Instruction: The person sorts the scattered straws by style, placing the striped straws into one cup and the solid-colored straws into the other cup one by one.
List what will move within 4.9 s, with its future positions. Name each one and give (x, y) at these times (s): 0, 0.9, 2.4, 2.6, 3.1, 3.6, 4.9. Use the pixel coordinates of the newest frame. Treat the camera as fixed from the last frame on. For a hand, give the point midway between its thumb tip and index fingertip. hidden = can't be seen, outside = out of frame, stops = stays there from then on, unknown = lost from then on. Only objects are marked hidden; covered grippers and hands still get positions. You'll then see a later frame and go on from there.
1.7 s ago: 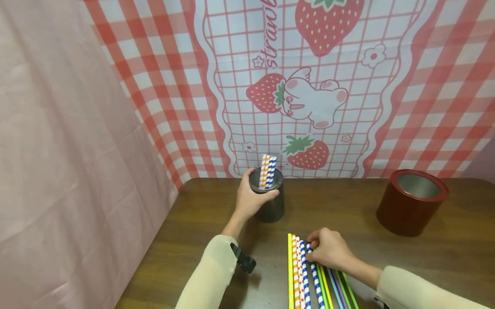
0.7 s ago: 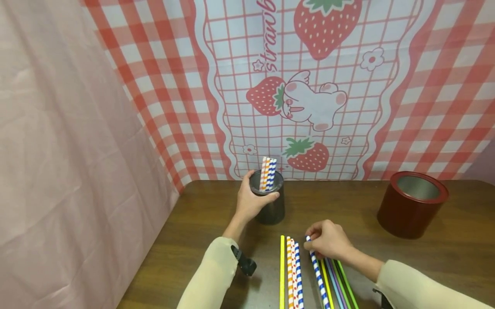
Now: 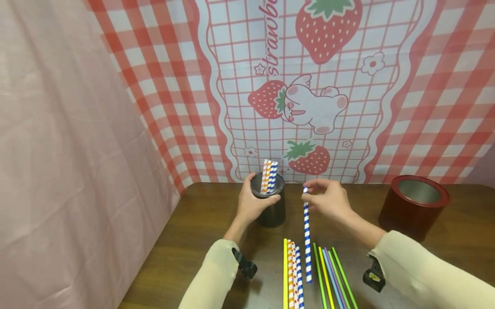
blue and white striped straw: (307, 235) (290, 172) (282, 171) (279, 174) (275, 179) stops
right hand: (308, 191) (305, 138) (292, 150) (287, 155) (282, 166) (286, 167) (303, 256)

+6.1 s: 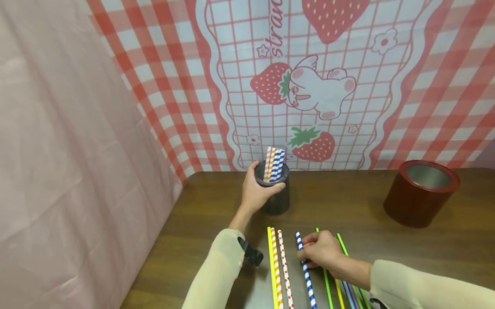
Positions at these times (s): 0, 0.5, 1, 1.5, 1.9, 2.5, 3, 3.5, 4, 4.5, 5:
blue and white striped straw: (306, 271) (309, 261) (301, 197) (292, 151) (288, 146) (286, 155) (282, 160) (280, 167) (281, 167) hidden hidden
right hand: (305, 250) (308, 231) (308, 170) (305, 130) (300, 126) (295, 143) (290, 153) (289, 156) (303, 181) (316, 220) (314, 236)

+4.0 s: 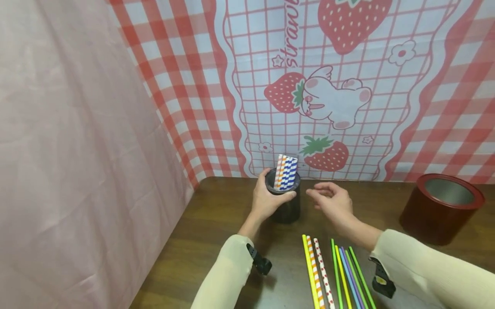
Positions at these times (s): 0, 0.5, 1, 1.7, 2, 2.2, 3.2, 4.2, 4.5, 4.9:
white straw with red dots: (324, 274) (324, 274) (324, 274) (329, 278) (327, 277) (329, 275) (319, 213) (309, 154) (308, 154) (303, 162)
right hand: (315, 189) (327, 230) (325, 246) (323, 251) (320, 250) (323, 246) (321, 174) (329, 130) (325, 133) (317, 144)

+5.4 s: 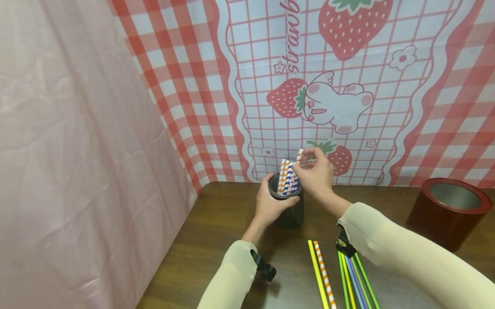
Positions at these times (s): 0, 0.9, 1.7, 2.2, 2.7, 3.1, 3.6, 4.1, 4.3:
orange and white striped straw: (325, 276) (325, 276) (325, 276) (325, 276) (326, 280) (328, 282) (328, 278) (327, 252) (324, 233)
right hand: (304, 159) (301, 169) (318, 207) (324, 240) (323, 253) (323, 255) (323, 249) (323, 218) (322, 198)

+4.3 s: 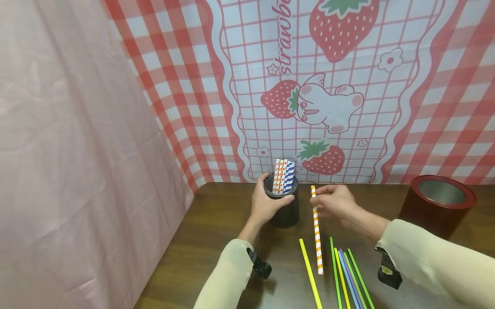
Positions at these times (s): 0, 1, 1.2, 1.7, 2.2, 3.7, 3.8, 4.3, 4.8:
orange and white striped straw: (317, 230) (302, 162) (301, 157) (298, 161) (291, 171) (285, 177) stops
right hand: (316, 197) (316, 139) (316, 136) (308, 143) (300, 155) (311, 227) (311, 236) (309, 253) (310, 261)

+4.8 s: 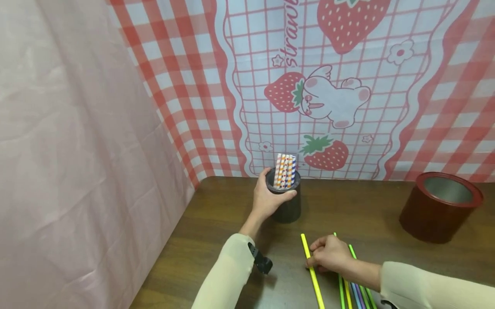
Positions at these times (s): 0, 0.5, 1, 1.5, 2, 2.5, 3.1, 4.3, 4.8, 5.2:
thick yellow straw: (312, 271) (317, 271) (317, 245) (309, 192) (304, 155) (305, 151) (294, 176) stops
right hand: (312, 258) (314, 257) (316, 223) (313, 173) (311, 142) (311, 139) (309, 146) (444, 149) (460, 166) (446, 181)

